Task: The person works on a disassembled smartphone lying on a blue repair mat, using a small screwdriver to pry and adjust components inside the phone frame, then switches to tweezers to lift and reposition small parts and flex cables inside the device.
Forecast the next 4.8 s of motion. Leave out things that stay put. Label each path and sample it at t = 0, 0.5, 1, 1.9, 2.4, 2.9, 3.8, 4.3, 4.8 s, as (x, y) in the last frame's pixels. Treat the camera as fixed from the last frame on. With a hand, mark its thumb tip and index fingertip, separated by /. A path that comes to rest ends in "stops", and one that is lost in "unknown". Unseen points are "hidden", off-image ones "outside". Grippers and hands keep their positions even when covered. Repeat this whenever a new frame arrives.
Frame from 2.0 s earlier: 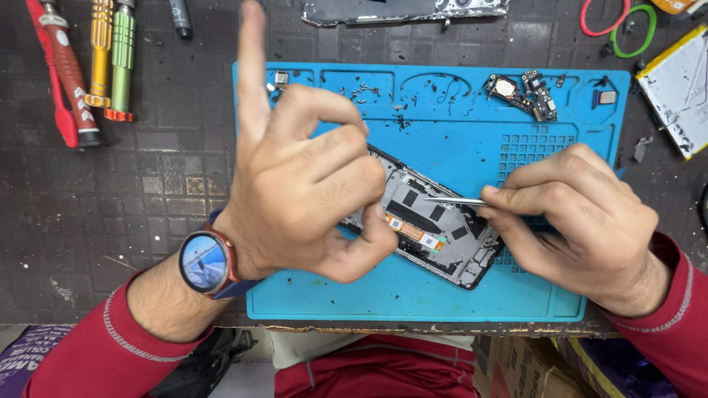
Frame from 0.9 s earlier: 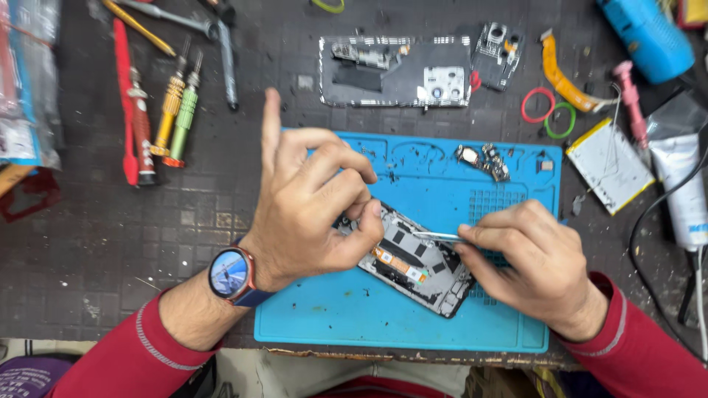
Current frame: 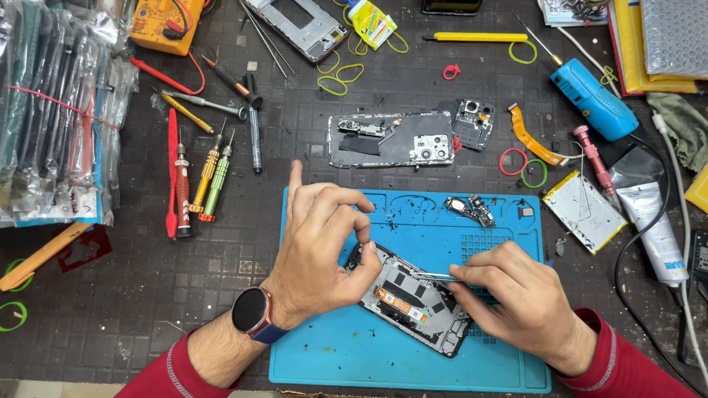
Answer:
disassembled smartphone frame with orange flex cable: (407, 300) (407, 300) (407, 300) (420, 298) (420, 260) (418, 249) (399, 289) (399, 295) (398, 295)
metal tweezers: (448, 277) (455, 284) (480, 292) (489, 270) (501, 274) (497, 274) (457, 281) (441, 279) (435, 280)
left hand: (368, 246)/(359, 242) (364, 232)/(354, 229) (398, 246)/(391, 189) (414, 331)/(418, 265) (435, 298)/(399, 230) (405, 260)/(404, 237) (404, 277)/(425, 258) (403, 279)/(418, 247) (404, 275)/(419, 250)
right hand: (453, 286)/(462, 273) (459, 289)/(467, 276) (484, 300)/(494, 288) (487, 271)/(496, 260) (490, 270)/(500, 256) (489, 269)/(500, 260) (458, 285)/(456, 272) (447, 281)/(442, 269) (449, 282)/(438, 269)

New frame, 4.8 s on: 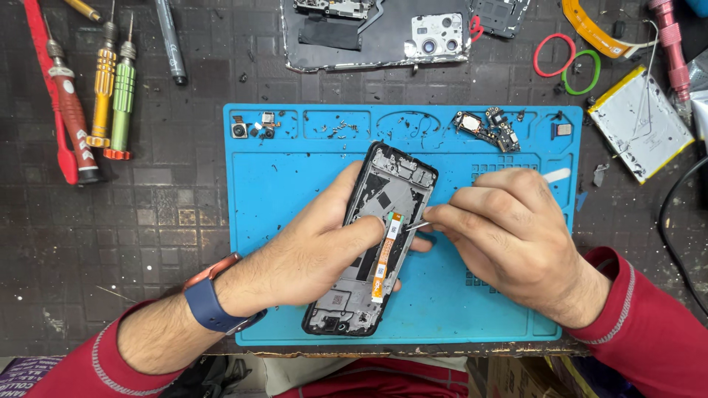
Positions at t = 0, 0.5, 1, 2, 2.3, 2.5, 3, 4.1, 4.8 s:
disassembled smartphone frame with orange flex cable: (373, 243) (371, 244) (364, 248) (375, 237) (380, 233) (386, 236) (380, 277) (411, 267) (429, 281)
metal tweezers: (427, 223) (418, 230) (410, 234) (423, 221) (437, 221) (448, 216) (459, 255) (431, 279) (446, 300)
left hand: (379, 219)/(405, 178) (381, 220)/(407, 186) (372, 227)/(400, 190) (380, 220)/(400, 168) (378, 217)/(396, 170) (378, 217)/(408, 162) (379, 349)/(432, 246) (366, 311)/(431, 198) (409, 319)/(456, 239)
right hand: (448, 225)/(433, 208) (439, 229)/(422, 214) (438, 242)/(418, 221) (462, 226)/(436, 207) (443, 236)/(443, 212) (461, 219)/(463, 207) (475, 251)/(481, 244) (475, 294)/(460, 266) (501, 303)/(473, 282)

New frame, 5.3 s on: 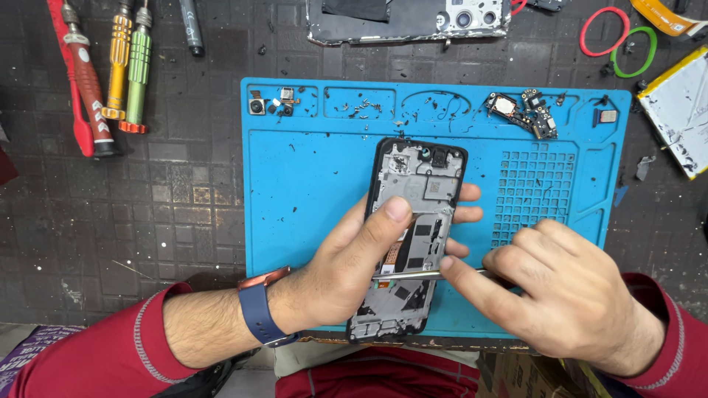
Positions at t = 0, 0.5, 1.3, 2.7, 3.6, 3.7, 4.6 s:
disassembled smartphone frame with orange flex cable: (409, 240) (405, 239) (405, 242) (380, 233) (377, 222) (378, 222) (382, 233)
metal tweezers: (431, 274) (428, 276) (418, 279) (397, 259) (384, 251) (386, 250) (400, 255)
left hand: (394, 197)/(453, 183) (358, 181)/(451, 181) (364, 189)/(444, 174) (329, 186)/(389, 157) (326, 170)/(389, 149) (326, 170)/(389, 147) (328, 170)/(403, 154)
right hand: (484, 287)/(453, 261) (439, 283)/(440, 261) (457, 286)/(425, 269) (397, 260)/(415, 241) (395, 261)/(402, 237) (399, 261)/(401, 239) (433, 258)/(414, 239)

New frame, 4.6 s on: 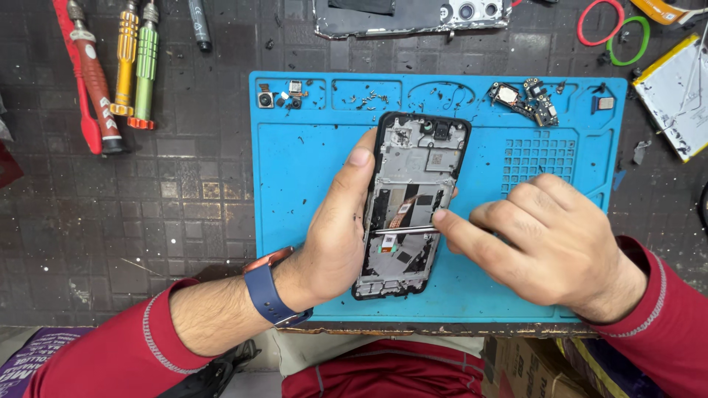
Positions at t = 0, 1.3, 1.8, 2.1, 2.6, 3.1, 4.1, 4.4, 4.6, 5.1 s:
metal tweezers: (426, 229) (432, 234) (432, 235) (432, 232) (432, 234) (432, 233) (429, 234) (435, 232) (434, 235) (440, 226)
left hand: (361, 147)/(427, 132) (377, 169)/(409, 130) (374, 173)/(402, 126) (375, 175)/(400, 126) (378, 172)/(408, 126) (376, 172)/(403, 127) (378, 172)/(405, 126) (382, 171)/(410, 123) (391, 166)/(412, 131) (376, 166)/(390, 121)
right hand: (456, 231)/(440, 212) (444, 241)/(447, 223) (454, 246)/(446, 221) (444, 250)/(445, 225) (450, 244)/(438, 210) (450, 248)/(450, 224) (442, 250)/(443, 227) (467, 233)/(453, 219) (468, 238)/(454, 214) (458, 244)/(460, 220)

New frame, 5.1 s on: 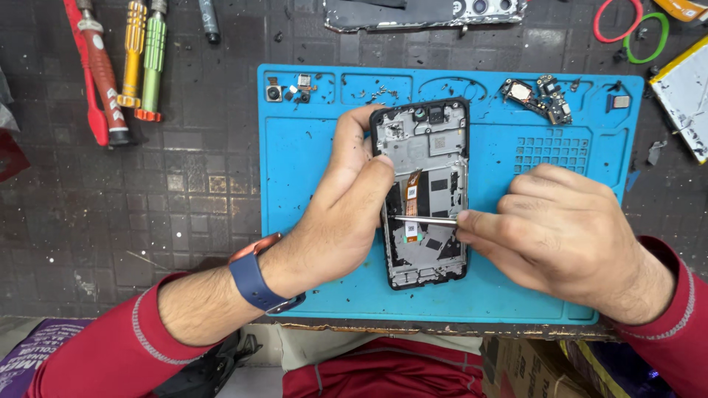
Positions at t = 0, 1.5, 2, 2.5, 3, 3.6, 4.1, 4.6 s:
disassembled smartphone frame with orange flex cable: (424, 195) (431, 204) (443, 226) (442, 224) (442, 228) (441, 220) stops
metal tweezers: (447, 222) (437, 223) (463, 243) (494, 243) (463, 244) (460, 238) stops
left hand: (384, 161)/(399, 116) (394, 164)/(409, 123) (402, 173)/(420, 130) (403, 171)/(420, 134) (403, 179)/(420, 139) (402, 173)/(418, 132) (403, 176)/(419, 136) (412, 176)/(425, 132)
right hand: (465, 240)/(467, 216) (480, 235)/(453, 206) (481, 266)/(488, 239) (506, 260)/(521, 227) (500, 270)/(487, 244) (485, 256)/(477, 222) (470, 250)/(482, 227) (476, 248)/(486, 221)

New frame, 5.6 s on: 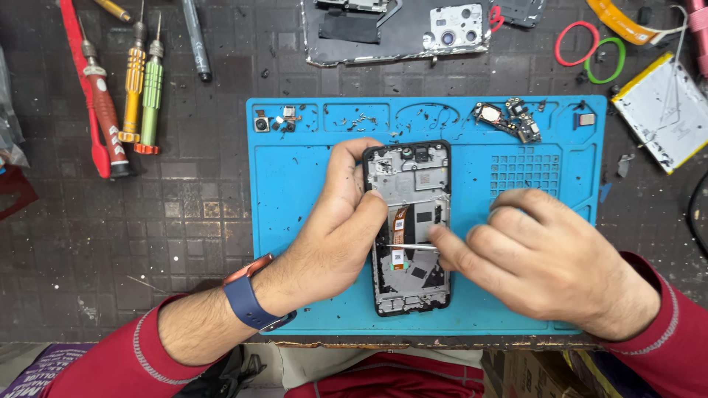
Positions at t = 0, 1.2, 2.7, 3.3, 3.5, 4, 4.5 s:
disassembled smartphone frame with orange flex cable: (408, 228) (402, 228) (405, 231) (406, 229) (408, 229) (394, 208) (392, 210)
metal tweezers: (427, 248) (417, 251) (420, 255) (418, 255) (428, 253) (468, 211) (457, 214)
left hand: (380, 198)/(390, 149) (372, 195)/(375, 152) (375, 195)/(384, 150) (377, 193)/(385, 148) (380, 192)/(386, 146) (355, 178)/(357, 133) (358, 180)/(359, 133)
right hand: (452, 254)/(432, 227) (441, 266)/(438, 244) (434, 262)/(437, 243) (448, 258)/(442, 248) (441, 258)/(447, 240) (484, 200)/(504, 194) (485, 210)/(482, 198)

